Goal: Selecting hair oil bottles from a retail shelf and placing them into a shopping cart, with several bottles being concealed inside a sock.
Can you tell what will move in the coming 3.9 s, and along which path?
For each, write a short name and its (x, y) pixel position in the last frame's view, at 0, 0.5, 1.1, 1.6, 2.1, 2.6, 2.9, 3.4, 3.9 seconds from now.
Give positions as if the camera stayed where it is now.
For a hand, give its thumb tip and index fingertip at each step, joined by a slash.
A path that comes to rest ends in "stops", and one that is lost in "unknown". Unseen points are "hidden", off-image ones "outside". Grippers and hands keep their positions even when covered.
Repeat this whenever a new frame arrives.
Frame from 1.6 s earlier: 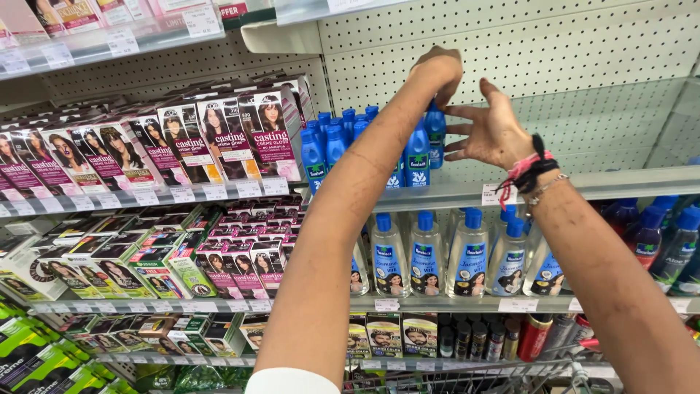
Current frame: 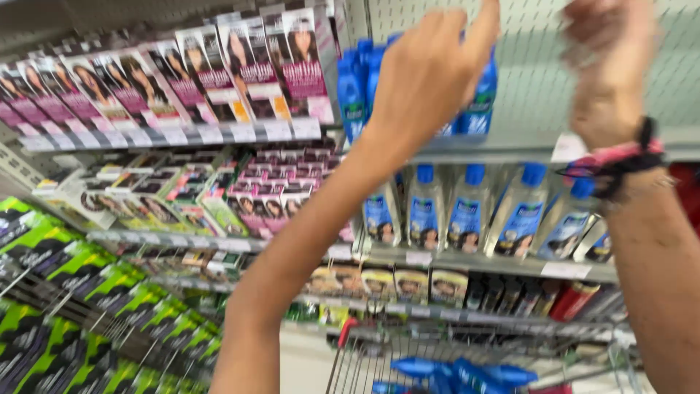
dark grey sock with red patch: hidden (393, 390) outside outside outside (393, 372) (404, 384) outside (416, 393)
left hand: (487, 45)/(485, 15) (375, 309)/(372, 298) outside outside outside outside outside outside outside
right hand: (615, 7)/(551, 25) (467, 285)/(473, 280) outside outside outside/(414, 388) outside/(414, 373) outside/(415, 383) outside outside

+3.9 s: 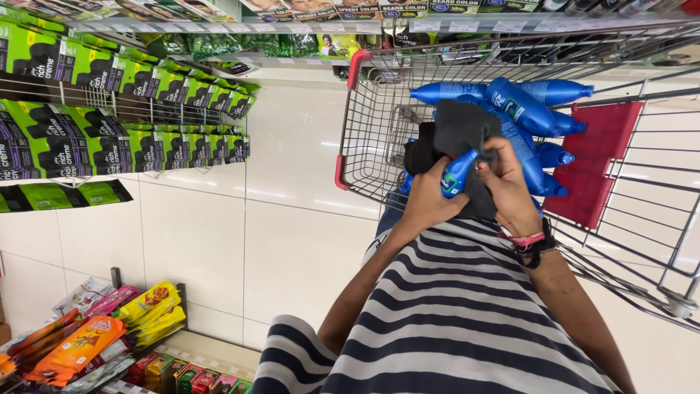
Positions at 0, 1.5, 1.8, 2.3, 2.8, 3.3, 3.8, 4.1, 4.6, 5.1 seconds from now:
small blue hair oil bottle: (458, 174) (453, 176) (458, 174) (465, 171) (467, 193) (463, 172) (466, 165) (468, 162) (459, 156) (465, 152)
dark grey sock with red patch: (468, 142) (464, 150) (463, 140) (473, 148) (468, 153) (471, 146) (472, 143) (483, 146) (481, 161) (455, 142)
left hand: (461, 193)/(452, 162) (465, 200)/(468, 174) (462, 197)/(456, 168) (458, 190)/(451, 163) (470, 214)/(474, 203) (461, 191)/(448, 168) (440, 174)/(442, 162) (445, 175)/(443, 163) (456, 178)/(439, 152) (463, 182)/(444, 155)
right hand: (478, 163)/(485, 144) (471, 158)/(470, 143) (479, 158)/(482, 145) (500, 148)/(493, 142) (499, 158)/(480, 156) (484, 154)/(476, 149) (487, 153)/(489, 148) (495, 151)/(500, 147) (504, 162)/(489, 142) (466, 173)/(462, 162)

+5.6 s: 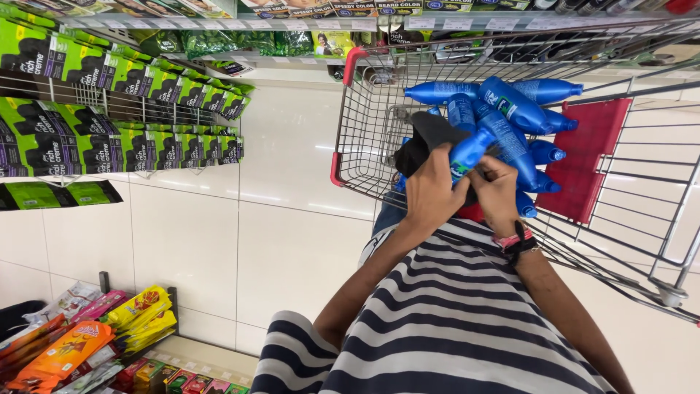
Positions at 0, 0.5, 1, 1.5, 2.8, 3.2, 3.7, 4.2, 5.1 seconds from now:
small blue hair oil bottle: (468, 153) (444, 152) (418, 142) (457, 142) hidden hidden hidden hidden hidden
dark grey sock with red patch: (440, 137) (456, 183) (451, 176) (433, 166) stops
left hand: (464, 173)/(445, 145) (462, 161)/(441, 134) (437, 145)/(426, 137) (423, 153)/(442, 129) unknown
right hand: (466, 166)/(465, 157) (489, 151)/(448, 143) (469, 160)/(476, 142) (474, 154)/(465, 133) unknown

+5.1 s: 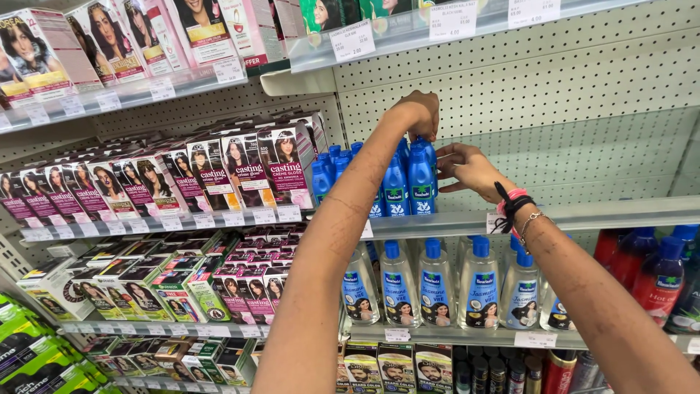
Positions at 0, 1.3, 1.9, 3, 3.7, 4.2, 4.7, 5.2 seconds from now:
left hand: (429, 141)/(430, 136) (437, 136)/(434, 131) (430, 292)/(441, 273) outside outside outside outside outside
right hand: (441, 165)/(435, 157) (443, 162)/(437, 158) (459, 258)/(454, 245) outside outside outside outside outside

